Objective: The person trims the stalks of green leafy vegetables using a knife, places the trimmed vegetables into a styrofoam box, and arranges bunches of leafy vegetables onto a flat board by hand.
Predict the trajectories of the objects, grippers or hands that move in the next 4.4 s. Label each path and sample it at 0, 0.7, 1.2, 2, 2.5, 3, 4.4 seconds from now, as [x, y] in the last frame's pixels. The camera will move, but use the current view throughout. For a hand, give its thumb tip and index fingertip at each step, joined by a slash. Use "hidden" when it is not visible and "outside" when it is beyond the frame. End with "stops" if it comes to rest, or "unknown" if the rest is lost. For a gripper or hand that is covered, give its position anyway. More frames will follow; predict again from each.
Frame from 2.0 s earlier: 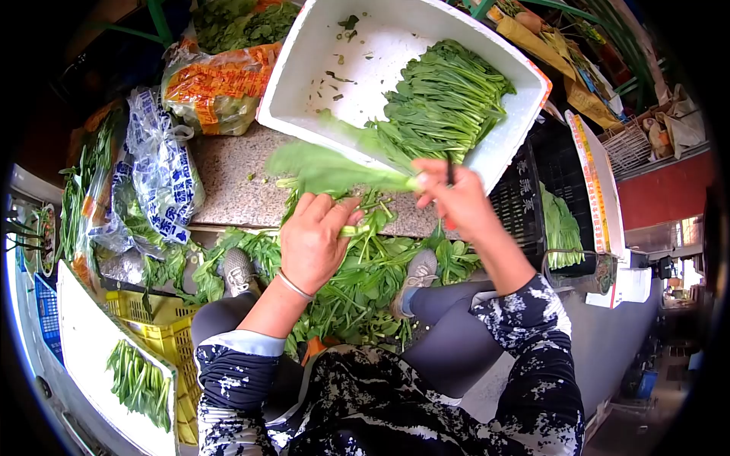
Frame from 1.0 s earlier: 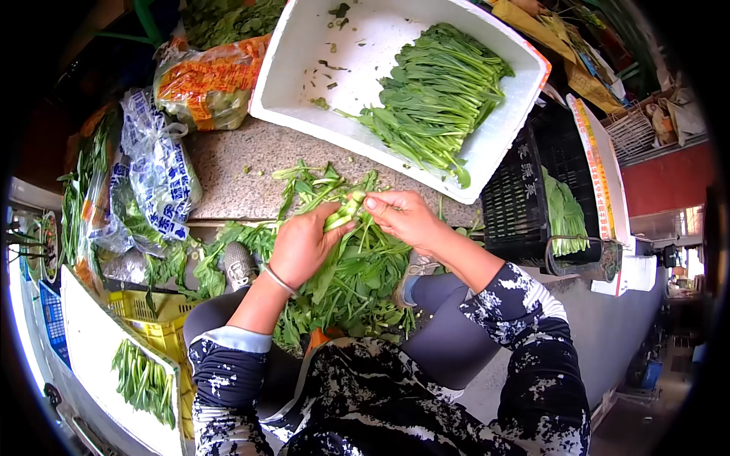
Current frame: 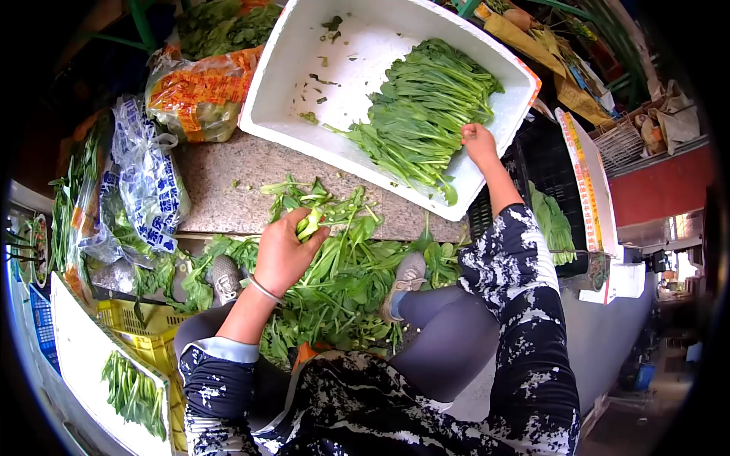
small knife with orange-red handle: hidden hidden [387, 242] [438, 185] [458, 163] [387, 235] hidden
bunch of leafy green stalks: [303, 231] [302, 247] [333, 258] [312, 252] [304, 239] [327, 273] [323, 260]
left hand: [323, 231]/[314, 221] [354, 241]/[361, 209] [360, 242]/[358, 226] [329, 216]/[331, 205] [327, 226]/[316, 211] [359, 280]/[348, 250] [346, 253]/[331, 229]
right hand: [459, 131]/[462, 128] [390, 232]/[391, 213] [383, 235]/[364, 209] [434, 175]/[433, 163] [439, 166]/[445, 152] [366, 262]/[360, 244] [374, 216]/[369, 195]

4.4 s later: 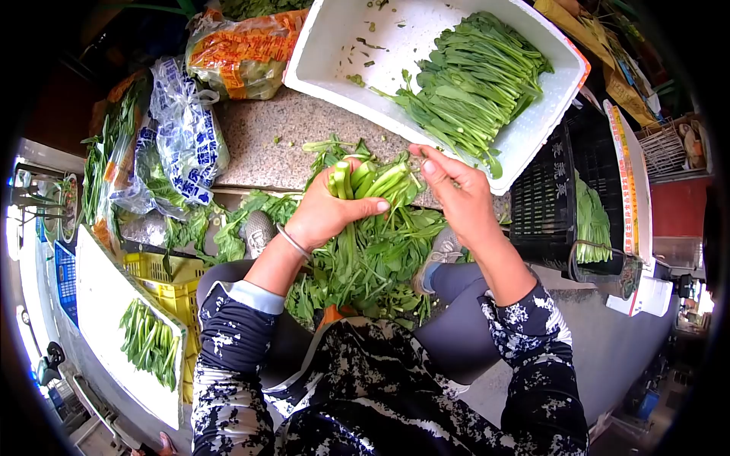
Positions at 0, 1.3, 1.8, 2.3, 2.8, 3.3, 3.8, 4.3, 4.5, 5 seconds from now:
small knife with orange-red handle: hidden [512, 106] [477, 159] [423, 210] [415, 193] [424, 191] [417, 187] hidden hidden hidden
bunch of leafy green stalks: [360, 211] [348, 187] [338, 201] [354, 197] [363, 201] [367, 228] [367, 237] [333, 225] [333, 213] [348, 206]
single leafy green stalk: hidden [474, 100] [394, 145] hidden hidden hidden hidden hidden hidden hidden
single leafy green stalk: hidden hidden hidden hidden hidden hidden hidden [442, 121] [440, 121] [398, 165]
left hand: [386, 205]/[372, 180] [373, 195]/[362, 177] [380, 207]/[379, 186] [380, 189]/[365, 175] [383, 197]/[373, 181] [387, 216]/[393, 198] [387, 213]/[391, 193] [358, 215]/[357, 193] [360, 209]/[357, 186] [369, 206]/[368, 180]
right hand: [418, 168]/[414, 149] [502, 109]/[504, 103] [445, 152]/[441, 152] [416, 171]/[395, 168] [406, 182]/[393, 175] [395, 200]/[403, 196] [386, 198]/[395, 203] [471, 142]/[475, 136] [470, 138]/[471, 131] [446, 175]/[444, 169]

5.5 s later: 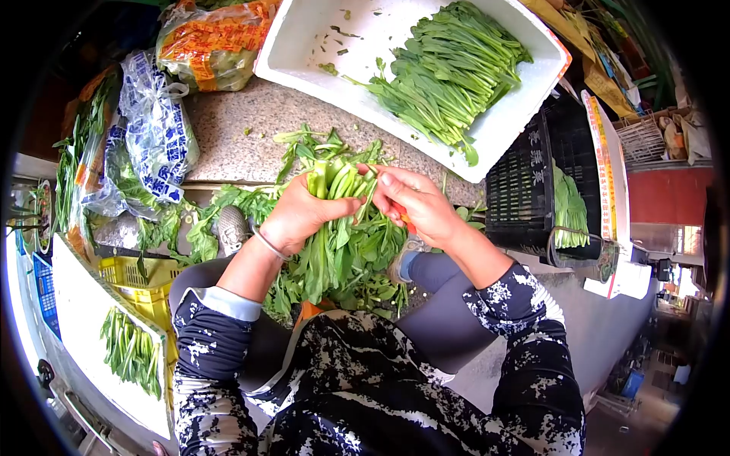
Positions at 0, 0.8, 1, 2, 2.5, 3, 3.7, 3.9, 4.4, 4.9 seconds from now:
small knife with orange-red handle: [397, 207] [473, 118] [481, 108] hidden hidden [430, 164] [316, 447] hidden hidden hidden
bunch of leafy green stalks: [338, 217] [322, 194] [329, 184] [330, 199] [317, 187] [331, 231] [119, 262] [70, 338] [104, 356] [106, 345]
left hand: [356, 204]/[359, 177] [346, 189]/[343, 169] [354, 196]/[348, 179] [350, 209]/[352, 183] [348, 198]/[337, 162] [373, 216]/[364, 194] [186, 169]/[165, 153] [88, 273]/[80, 265] [118, 310]/[97, 305] unknown
right hand: [384, 176]/[362, 173] [446, 125]/[450, 116] [458, 114]/[460, 110] [389, 174]/[372, 160] [416, 147]/[405, 136] [398, 154]/[395, 143] outside/[299, 439] unknown

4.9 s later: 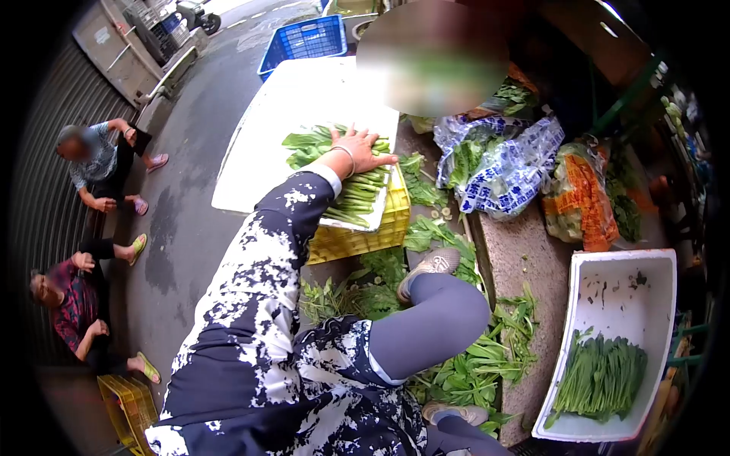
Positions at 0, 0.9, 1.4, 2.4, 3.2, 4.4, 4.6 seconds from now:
small knife with orange-red handle: hidden hidden [580, 409] [555, 395] hidden [556, 399] [551, 393]
bunch of leafy green stalks: [361, 161] [411, 188] stops
bunch of leafy green stalks: hidden hidden [577, 379] [545, 380] [545, 361] [533, 372] [533, 377]

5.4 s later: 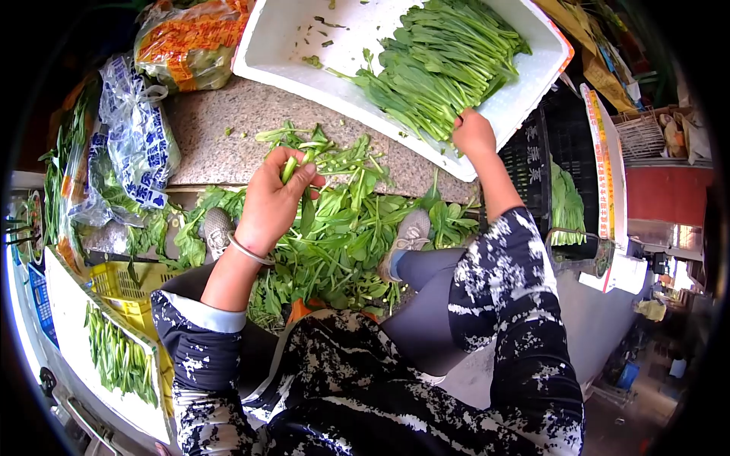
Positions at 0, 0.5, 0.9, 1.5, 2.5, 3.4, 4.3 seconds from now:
small knife with orange-red handle: [409, 156] [423, 140] [412, 141] [388, 142] hidden hidden hidden
bunch of leafy green stalks: [299, 188] [286, 174] [265, 166] [320, 187] [308, 178] [297, 178] [305, 196]
left hand: [311, 167]/[306, 165] [302, 158]/[297, 155] [286, 144]/[286, 146] [340, 178]/[335, 149] [329, 172]/[326, 167] [316, 171]/[311, 159] [323, 169]/[326, 160]
right hand: [451, 132]/[455, 125] [412, 157]/[415, 154] [427, 131]/[433, 122] [357, 143]/[362, 152] [372, 123]/[365, 115] [410, 112]/[414, 112] [344, 146]/[326, 140]

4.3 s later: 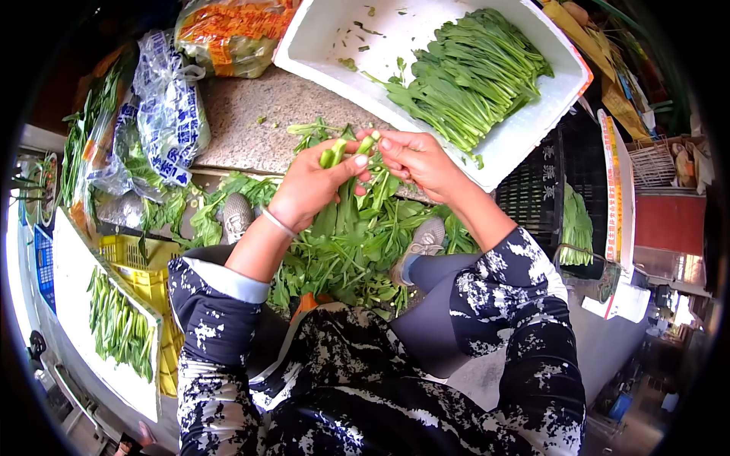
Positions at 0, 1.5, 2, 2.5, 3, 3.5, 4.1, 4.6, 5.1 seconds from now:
small knife with orange-red handle: hidden [405, 161] [493, 118] [510, 133] [476, 147] [424, 171] hidden hidden hidden
bunch of leafy green stalks: [342, 182] [341, 178] [338, 170] [330, 166] [354, 202] [364, 190] [359, 184] [344, 174] [334, 164]
single leafy green stalk: hidden hidden hidden [467, 81] [383, 177] hidden hidden hidden hidden
single leafy green stalk: hidden hidden hidden hidden hidden hidden hidden [462, 102] [434, 114]
left hand: [364, 158]/[365, 151] [366, 150]/[368, 144] [360, 148]/[360, 147] [360, 162]/[357, 157] [376, 200]/[377, 184] [384, 203]/[367, 174] [385, 181]/[369, 168] [364, 166]/[363, 156] [362, 164]/[355, 152]
right hand: [384, 140]/[366, 134] [393, 132]/[373, 133] [487, 119]/[494, 113] [502, 110]/[491, 108] [416, 184]/[414, 182] [395, 178]/[388, 173] [393, 175]/[384, 150] [488, 101]/[490, 111] [459, 113]/[464, 115]

